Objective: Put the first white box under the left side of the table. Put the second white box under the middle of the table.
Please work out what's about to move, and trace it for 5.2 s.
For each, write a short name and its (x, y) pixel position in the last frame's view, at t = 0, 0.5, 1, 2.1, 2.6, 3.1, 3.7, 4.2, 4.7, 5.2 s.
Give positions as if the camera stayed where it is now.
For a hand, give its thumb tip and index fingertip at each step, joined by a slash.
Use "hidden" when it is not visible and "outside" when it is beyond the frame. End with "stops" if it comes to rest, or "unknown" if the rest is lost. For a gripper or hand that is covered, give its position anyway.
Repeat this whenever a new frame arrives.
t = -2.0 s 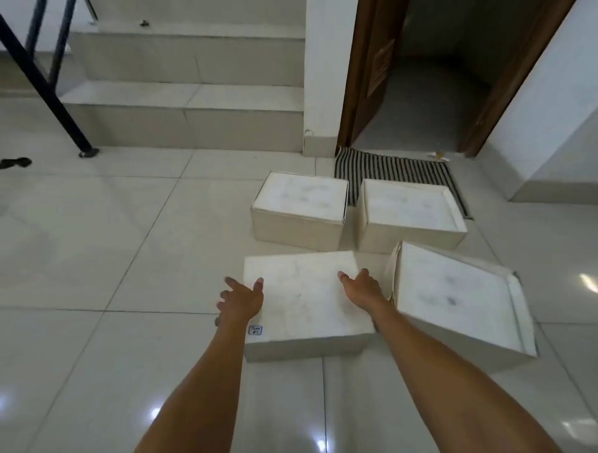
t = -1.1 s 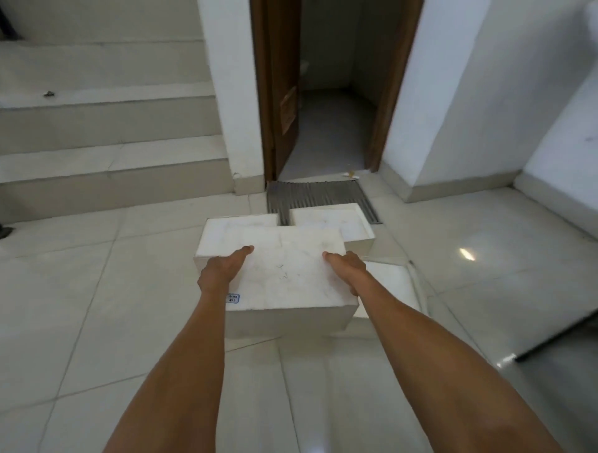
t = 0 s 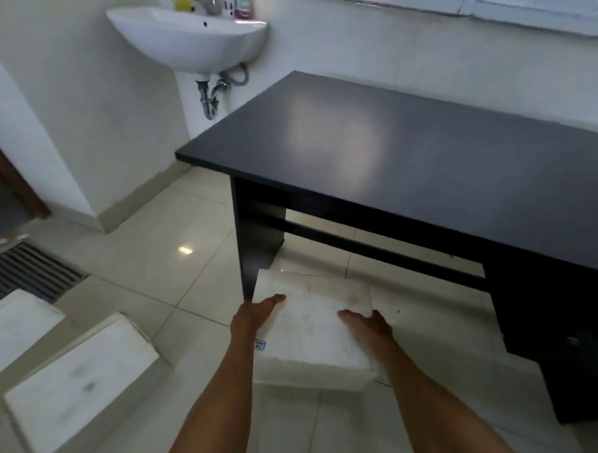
white box with blue sticker: (313, 327) (306, 322) (299, 315) (286, 288) (287, 274) (290, 266) stops
left hand: (285, 292)/(258, 304) (283, 305)/(272, 310) (272, 310)/(257, 315) (281, 300)/(274, 312) (278, 293)/(279, 296) (284, 285)/(286, 283) (254, 292)/(251, 291) (0, 396)/outside outside outside
right hand: (339, 310)/(366, 313) (318, 315)/(333, 319) (317, 310)/(336, 300) (291, 314)/(305, 305) (293, 296)/(298, 298) (295, 293)/(301, 289) (275, 295)/(296, 288) (106, 347)/(154, 318) outside outside

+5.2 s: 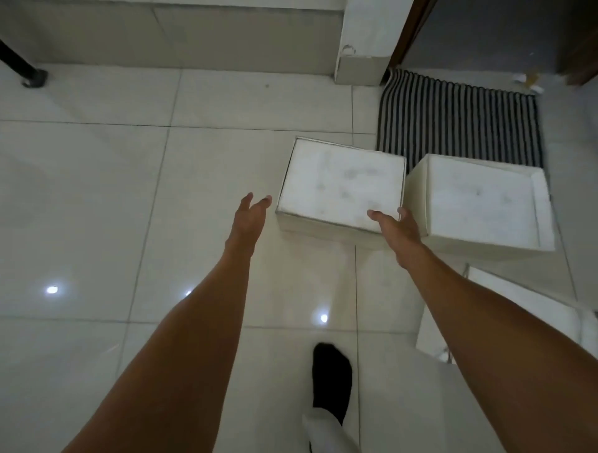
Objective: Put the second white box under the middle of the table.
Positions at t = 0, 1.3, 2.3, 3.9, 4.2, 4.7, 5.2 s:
white box with gray smudges: (341, 191) (485, 297) outside outside outside outside outside
left hand: (271, 197)/(254, 193) (462, 258)/(390, 238) outside outside outside outside outside
right hand: (371, 207)/(399, 207) outside outside outside outside outside outside

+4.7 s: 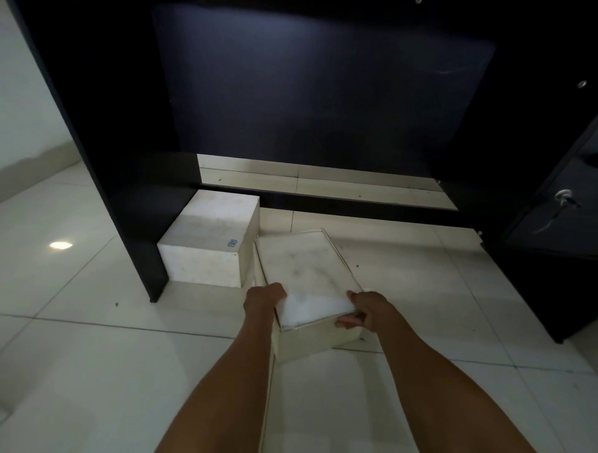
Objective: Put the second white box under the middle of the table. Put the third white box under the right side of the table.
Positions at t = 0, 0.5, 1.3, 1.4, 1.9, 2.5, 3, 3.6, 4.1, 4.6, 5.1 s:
white box with gray smudges: (308, 290) (281, 260) (283, 238) stops
white box with dark spot: outside outside outside outside outside outside outside outside outside (307, 277) (403, 325)
left hand: (292, 289)/(275, 294) (244, 278)/(236, 284) (258, 255)/(252, 261) (258, 257)/(253, 263) (156, 264)/(145, 274) outside outside outside outside (229, 260)/(217, 285) (351, 289)/(330, 302)
right hand: (345, 295)/(350, 311) (304, 286)/(300, 290) (305, 251)/(306, 256) (305, 252)/(306, 257) (240, 261)/(263, 264) outside outside outside (98, 254)/(126, 277) (398, 248)/(398, 273) (470, 311)/(470, 327)

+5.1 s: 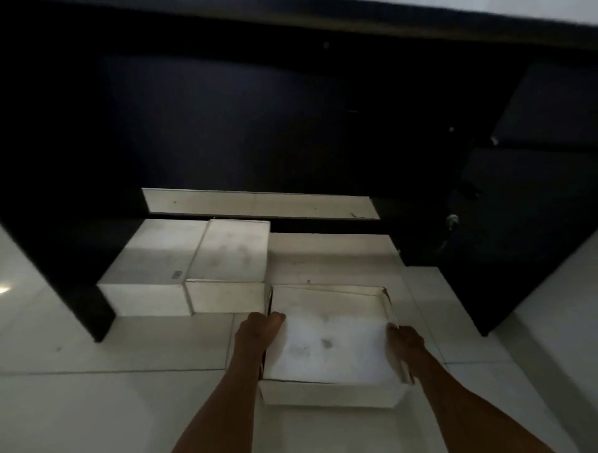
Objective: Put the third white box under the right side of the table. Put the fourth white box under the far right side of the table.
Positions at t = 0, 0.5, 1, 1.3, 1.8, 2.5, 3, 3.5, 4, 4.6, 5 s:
white box with dark spot: (332, 344) (332, 338) (326, 336) (327, 331) (307, 294) (305, 264) (304, 263) (298, 263) stops
left hand: (282, 316)/(267, 328) (292, 326)/(278, 324) (290, 322)/(259, 324) (291, 325)/(281, 318) (285, 304)/(270, 308) (283, 309)/(269, 293) (274, 318)/(259, 301) outside unknown
right hand: (390, 324)/(394, 338) (384, 327)/(383, 336) (364, 365)/(376, 367) (381, 347)/(388, 345) (338, 314)/(336, 324) (327, 279)/(327, 286) (327, 283)/(337, 298) (135, 329)/(161, 338) outside outside outside

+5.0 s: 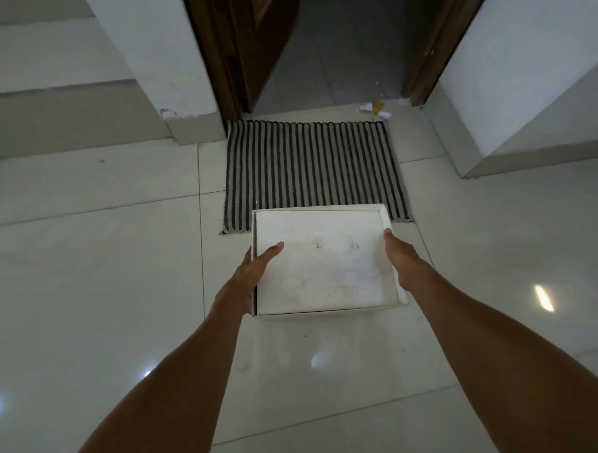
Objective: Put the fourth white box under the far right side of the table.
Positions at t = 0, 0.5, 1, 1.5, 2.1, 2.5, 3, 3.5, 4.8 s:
white box with two small marks: (325, 261) (587, 363) hidden hidden hidden hidden hidden hidden hidden
left hand: (283, 243)/(269, 247) outside/(519, 311) unknown
right hand: (389, 229)/(396, 247) outside unknown

